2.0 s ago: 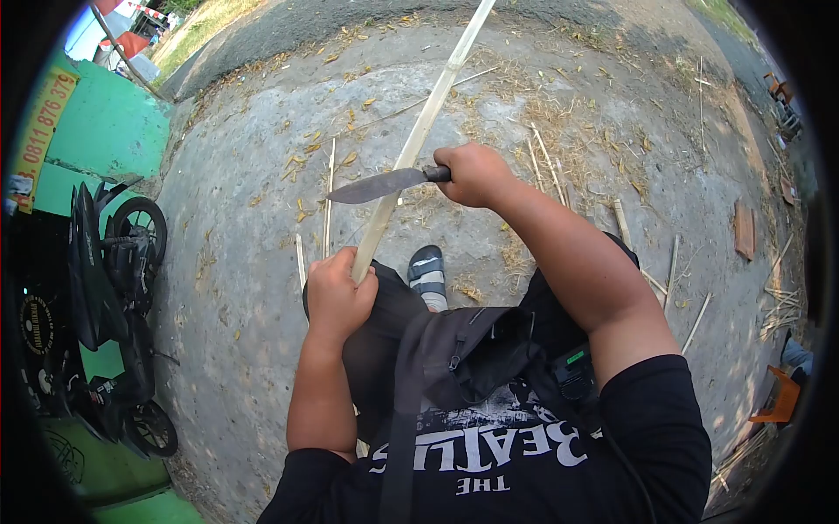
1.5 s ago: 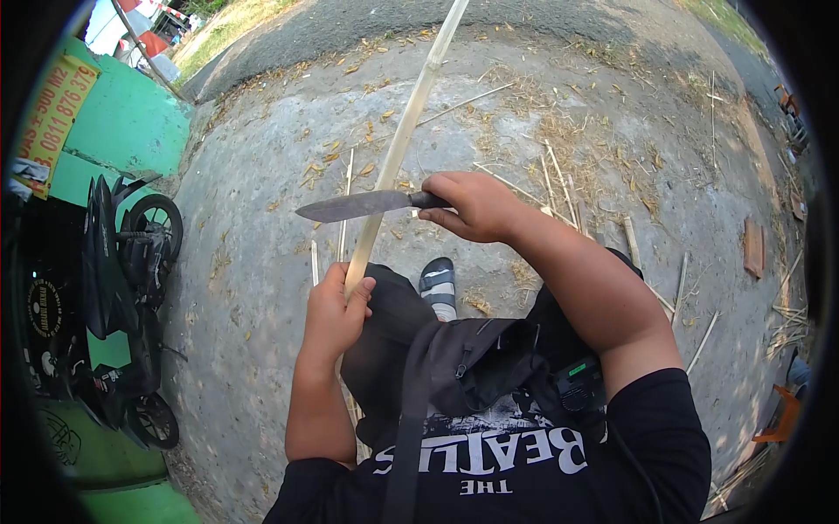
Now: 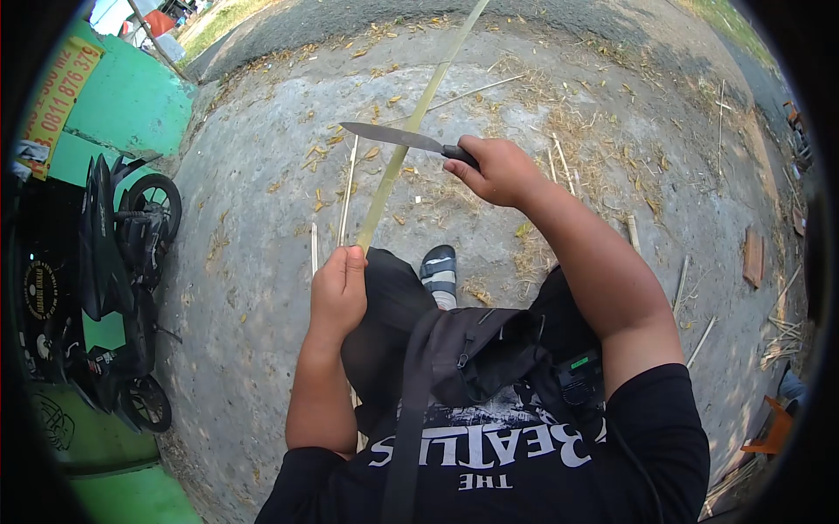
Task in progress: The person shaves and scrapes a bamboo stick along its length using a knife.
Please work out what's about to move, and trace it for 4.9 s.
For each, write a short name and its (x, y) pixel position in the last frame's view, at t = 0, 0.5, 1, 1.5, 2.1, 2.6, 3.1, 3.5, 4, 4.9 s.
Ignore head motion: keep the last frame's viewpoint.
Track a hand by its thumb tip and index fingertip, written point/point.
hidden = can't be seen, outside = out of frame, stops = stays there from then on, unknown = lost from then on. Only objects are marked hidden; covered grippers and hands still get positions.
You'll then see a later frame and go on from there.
large knife with black handle: (414, 140) (387, 196) (399, 161) (393, 185) (400, 169) (401, 185) (403, 164) (390, 196) (388, 194) (405, 163)
long split bamboo stick: (408, 136) (398, 143) (406, 147) (405, 163) (407, 153) (422, 146) (406, 139) (402, 150) (405, 147) (406, 144)
left hand: (356, 249)/(361, 265) (391, 256)/(375, 259) (387, 272)/(373, 264) (405, 257)/(394, 244) (404, 256)/(391, 247) (412, 253)/(400, 240) (398, 250)/(399, 236) (398, 258)/(393, 244) stops
right hand: (444, 170)/(466, 163) (428, 209)/(449, 193) (436, 183)/(458, 171) (448, 186)/(458, 177) (455, 180)/(461, 172) (449, 199)/(456, 180) (458, 181)/(464, 169) (436, 205)/(449, 189) (435, 206)/(447, 189) (440, 183)/(462, 178)

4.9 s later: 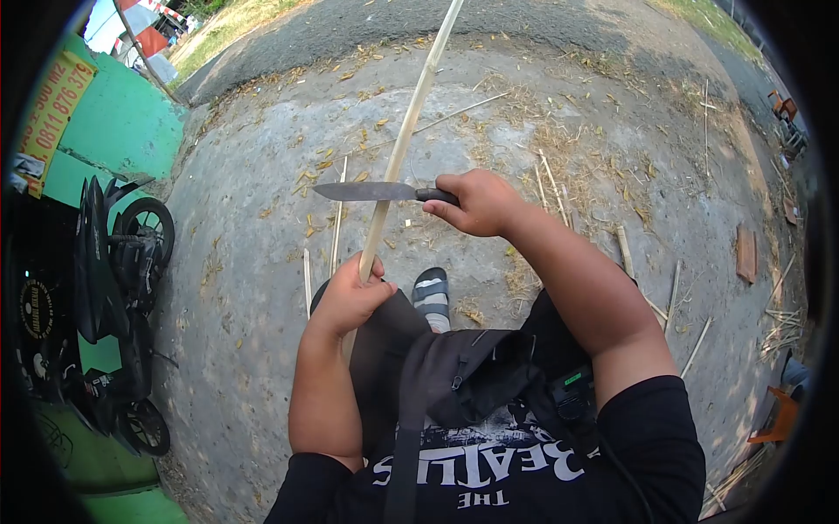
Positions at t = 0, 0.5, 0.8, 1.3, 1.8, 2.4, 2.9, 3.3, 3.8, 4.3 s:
large knife with black handle: (392, 191) (386, 213) (386, 225) (386, 238) (379, 253) (386, 212) (393, 190) (387, 199) (418, 148) (405, 176)
long split bamboo stick: (392, 173) (404, 174) (407, 171) (380, 171) (375, 170) (397, 171) (395, 172) (389, 176) (406, 180) (411, 165)
left hand: (393, 286)/(378, 276) (402, 286)/(385, 279) (404, 287)/(386, 281) (362, 325)/(344, 330) (332, 323)/(349, 344) (365, 271)/(376, 296) (369, 271)/(376, 295) (371, 272)/(375, 292) (381, 277)/(377, 298) (383, 276)/(376, 295)
right hand: (427, 211)/(448, 204) (426, 227)/(448, 213) (427, 235)/(448, 218) (428, 241)/(453, 221) (424, 254)/(450, 231) (434, 226)/(459, 208) (434, 207)/(459, 198) (428, 213)/(454, 205) (448, 173)/(472, 178) (443, 188)/(469, 189)

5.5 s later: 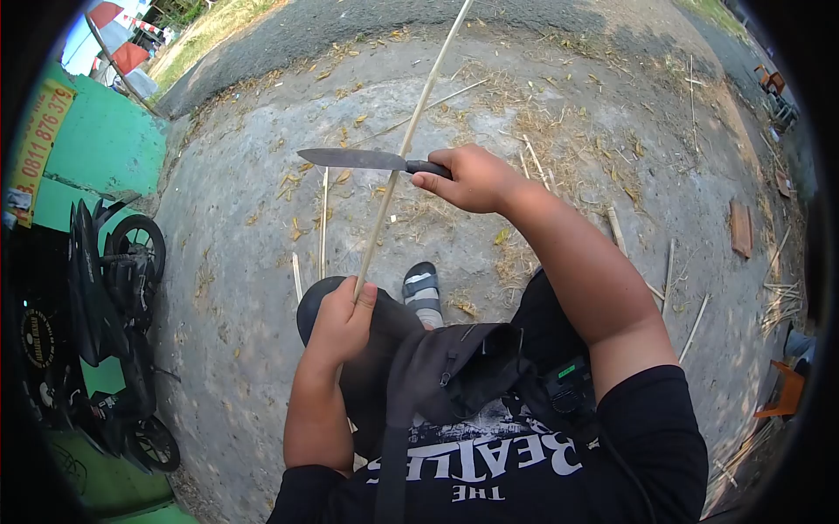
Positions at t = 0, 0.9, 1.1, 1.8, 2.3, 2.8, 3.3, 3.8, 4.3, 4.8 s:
large knife with black handle: (380, 161) (387, 162) (388, 161) (387, 163) (399, 140) (386, 174) (396, 142) (385, 161) (402, 136) (390, 158)
long split bamboo stick: (392, 182) (378, 186) (375, 188) (376, 186) (383, 185) (375, 193) (382, 188) (375, 189) (383, 188) (377, 192)
left hand: (372, 282)/(364, 302) (359, 278)/(363, 298) (360, 280)/(362, 298) (363, 277)/(363, 297) (363, 278)/(361, 299) (363, 277)/(362, 299) (361, 278)/(366, 300) (387, 299)/(363, 302) (391, 311)/(365, 302) (388, 311)/(365, 304)
right hand: (411, 183)/(439, 185) (421, 184)/(449, 183) (421, 179)/(450, 181) (419, 186)/(450, 185) (430, 164)/(457, 169) (419, 194)/(453, 195) (425, 166)/(453, 171) (420, 181)/(450, 182) (433, 161)/(460, 167) (428, 174)/(458, 175)

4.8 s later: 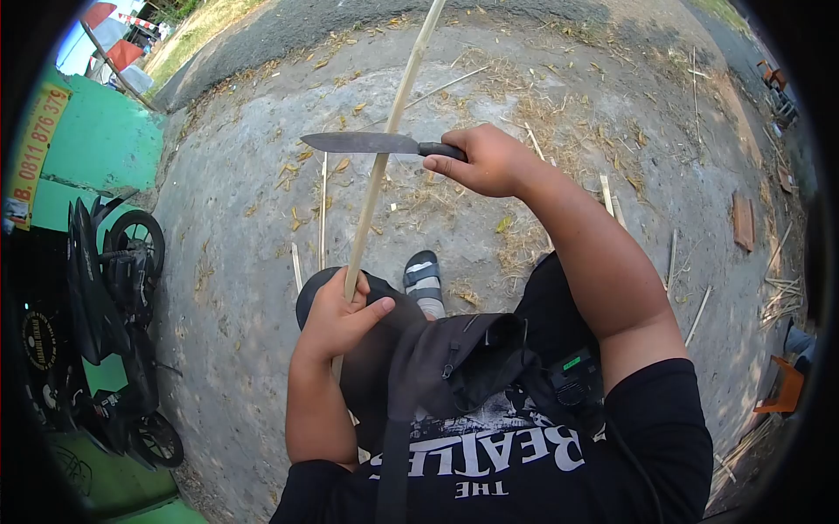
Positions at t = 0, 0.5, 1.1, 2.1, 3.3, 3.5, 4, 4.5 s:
large knife with black handle: (389, 144) (373, 163) (360, 204) (370, 200) (372, 184) (369, 216) (365, 205) (366, 203)
long split bamboo stick: (376, 179) (371, 189) (360, 183) (376, 180) (368, 198) (371, 194) (373, 186) (372, 176)
left hand: (389, 302)/(365, 295) (388, 279)/(368, 271) (388, 263)/(365, 256) (401, 268)/(375, 260) (400, 266)/(372, 257) (400, 267)/(373, 258) (399, 266)/(371, 259) (393, 268)/(368, 259)
right hand: (429, 160)/(460, 162) (414, 188)/(444, 177) (396, 220)/(429, 204) (403, 212)/(440, 205) (402, 206)/(439, 200) (411, 227)/(431, 207) (415, 216)/(430, 199) (413, 214)/(430, 198)

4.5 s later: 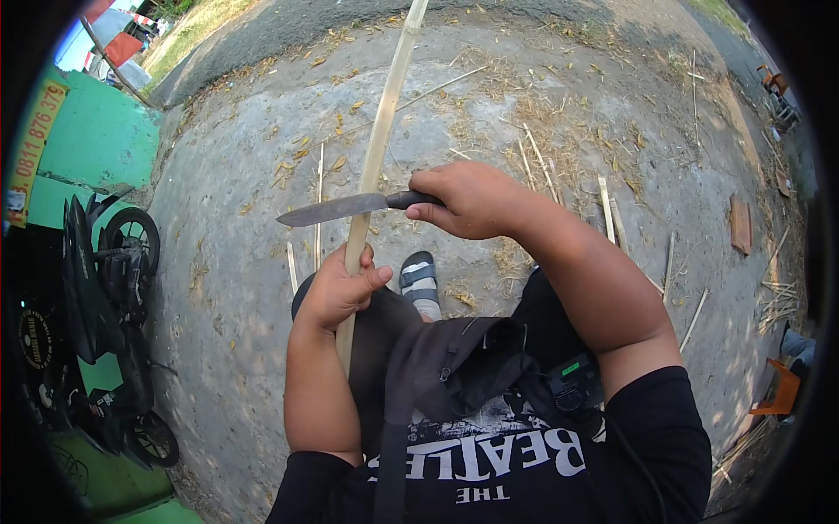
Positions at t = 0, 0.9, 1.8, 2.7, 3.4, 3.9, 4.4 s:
large knife with black handle: (363, 204) (382, 136) (372, 185) (387, 141) (494, 54) stops
long split bamboo stick: (370, 177) (374, 157) (366, 165) (390, 170) (403, 183) (414, 191) (420, 200)
left hand: (390, 271)/(365, 262) (348, 239)/(369, 258) (351, 243)/(373, 252) (359, 282)/(368, 279) (371, 336)/(365, 314) (388, 350)/(370, 324) (413, 304)/(434, 280)
right hand: (411, 217)/(429, 200) (427, 161)/(430, 139) (414, 190)/(422, 172) (432, 158)/(440, 150) (464, 101)/(465, 111) (459, 105)/(461, 112) (458, 114)/(461, 118)

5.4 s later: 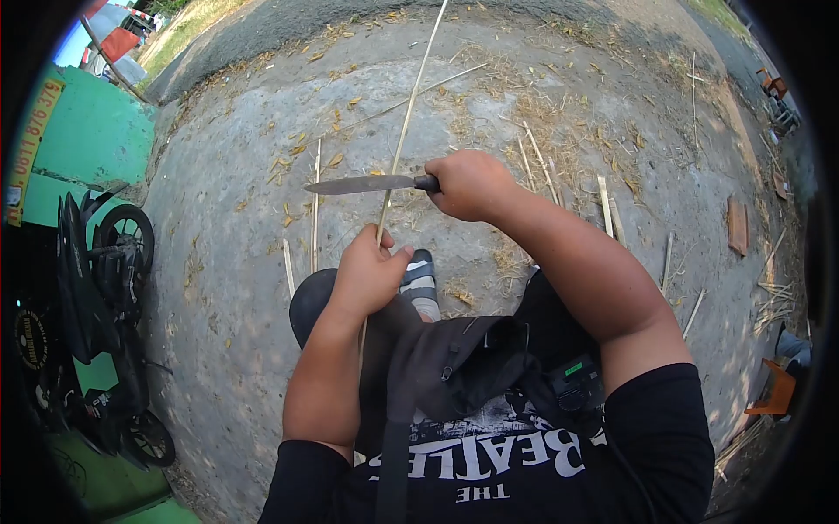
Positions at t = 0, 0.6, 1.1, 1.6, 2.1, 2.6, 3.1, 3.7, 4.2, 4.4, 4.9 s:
large knife with black handle: (388, 182) (387, 190) (382, 191) (396, 171) (401, 168) (383, 179) (384, 202) (385, 185) (400, 178) (395, 181) (402, 168)
long split bamboo stick: (385, 210) (384, 213) (384, 203) (387, 211) (386, 221) (379, 208) (384, 223) (384, 225) (394, 227) stops
left hand: (409, 250)/(387, 248) (409, 253)/(387, 248) (407, 253)/(386, 249) (413, 256)/(390, 251) (413, 259)/(390, 251) (412, 258)/(389, 249) (422, 265)/(398, 252) (418, 273)/(396, 255) (424, 280)/(406, 263) stops
right hand: (435, 193)/(442, 187) (435, 198)/(436, 193) (437, 200)/(437, 195) (446, 187)/(447, 182) (444, 186)/(446, 183) (432, 194)/(435, 192) (434, 205)/(435, 200) (434, 197)/(440, 194) (445, 185)/(450, 183) (445, 188)/(449, 185) (451, 180)/(453, 178)

